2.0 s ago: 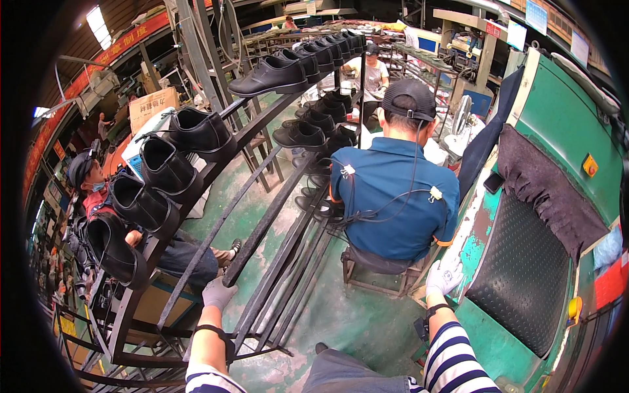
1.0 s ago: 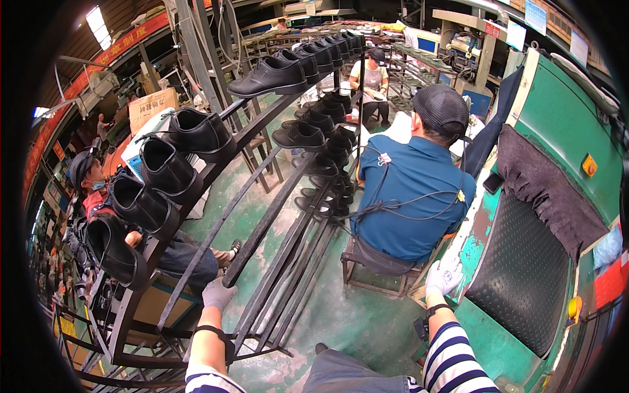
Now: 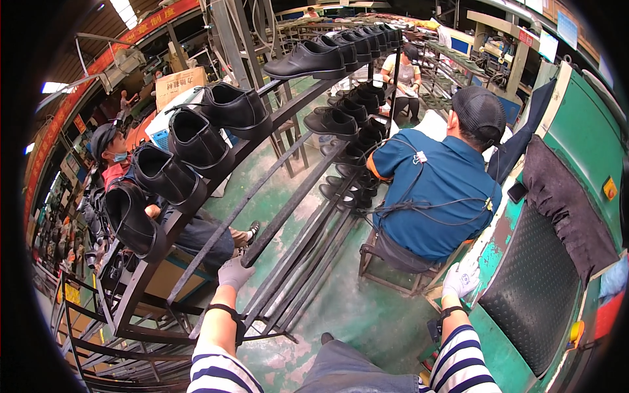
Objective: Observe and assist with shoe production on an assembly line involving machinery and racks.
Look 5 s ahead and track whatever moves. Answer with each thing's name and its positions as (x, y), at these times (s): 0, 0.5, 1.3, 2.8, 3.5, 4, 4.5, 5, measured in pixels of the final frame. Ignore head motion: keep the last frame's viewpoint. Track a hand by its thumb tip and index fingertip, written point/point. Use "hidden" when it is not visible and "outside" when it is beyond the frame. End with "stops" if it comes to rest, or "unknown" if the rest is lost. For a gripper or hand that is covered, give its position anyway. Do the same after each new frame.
left hand: (252, 270)/(242, 261) (249, 271)/(240, 268) (247, 272)/(243, 273) (251, 278)/(239, 268) (248, 288)/(236, 280) (247, 279)/(231, 269) (92, 248)/(78, 238) (128, 215)/(124, 203)
right hand: (458, 264)/(474, 260) (452, 268)/(470, 260) (450, 266)/(471, 258) (455, 270)/(477, 262) (460, 270)/(479, 261) (461, 259)/(480, 253) (317, 187)/(305, 179) (219, 112)/(212, 119)

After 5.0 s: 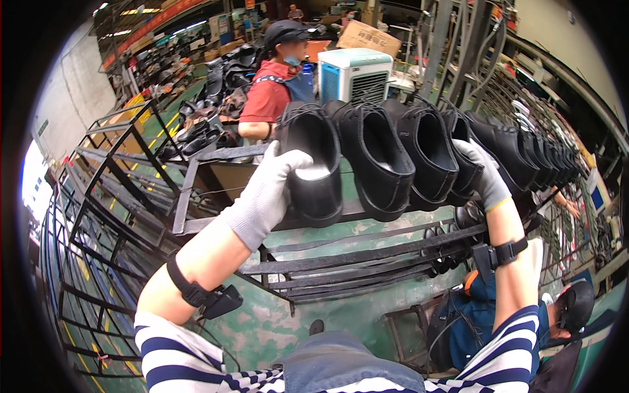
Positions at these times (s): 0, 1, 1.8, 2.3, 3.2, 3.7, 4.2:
black leather shoe: (311, 162) (207, 174) (210, 181) (200, 176) stops
black leather shoe: (371, 157) (254, 169) (265, 159) stops
black leather shoe: (425, 152) (307, 162) (318, 154) stops
black leather shoe: (462, 155) (367, 157) (371, 154) stops
left hand: (307, 160)/(304, 137) (188, 184)/(198, 181) (176, 180)/(184, 169) (335, 292)/(345, 285) (319, 269)/(317, 260) (325, 272)/(320, 257) (309, 265)/(306, 249)
right hand: (450, 143)/(438, 140) (385, 130)/(371, 126) (437, 261)/(420, 256) (435, 376)/(442, 373) outside outside outside

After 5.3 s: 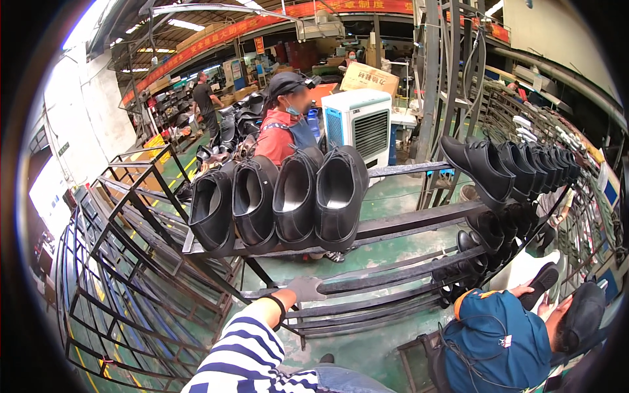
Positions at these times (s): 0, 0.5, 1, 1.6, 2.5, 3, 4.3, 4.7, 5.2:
black leather shoe: (480, 169) (480, 169) (480, 169) (480, 169) (480, 169) (480, 169) (499, 170) (487, 172) (452, 180)
black leather shoe: hidden hidden hidden (457, 165) (457, 165) (457, 165) (459, 167) (445, 170) (407, 177)
right hand: outside outside outside outside outside outside (497, 195)/(518, 182) (480, 198)/(495, 189) (438, 213)/(483, 193)

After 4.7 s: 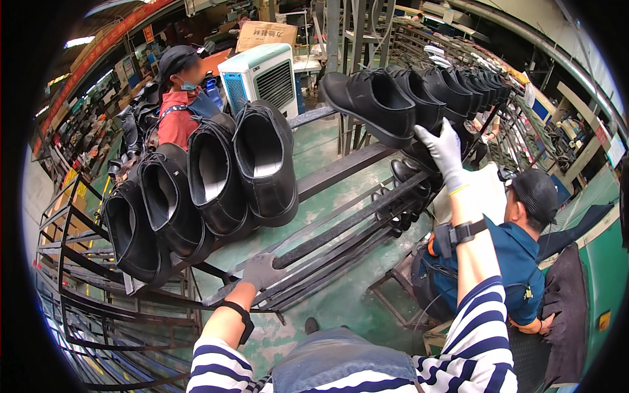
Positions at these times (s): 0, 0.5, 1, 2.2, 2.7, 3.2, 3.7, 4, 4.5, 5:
black leather shoe: (419, 100) (384, 114) (376, 123) stops
black leather shoe: (371, 106) (330, 122) (327, 127) stops
left hand: (284, 272)/(274, 259) (286, 272)/(275, 260) (285, 273)/(274, 261) (270, 266)/(265, 257) stops
right hand: (415, 128)/(428, 116) (375, 152)/(419, 122) (449, 300)/(466, 290) (464, 345)/(474, 340) stops

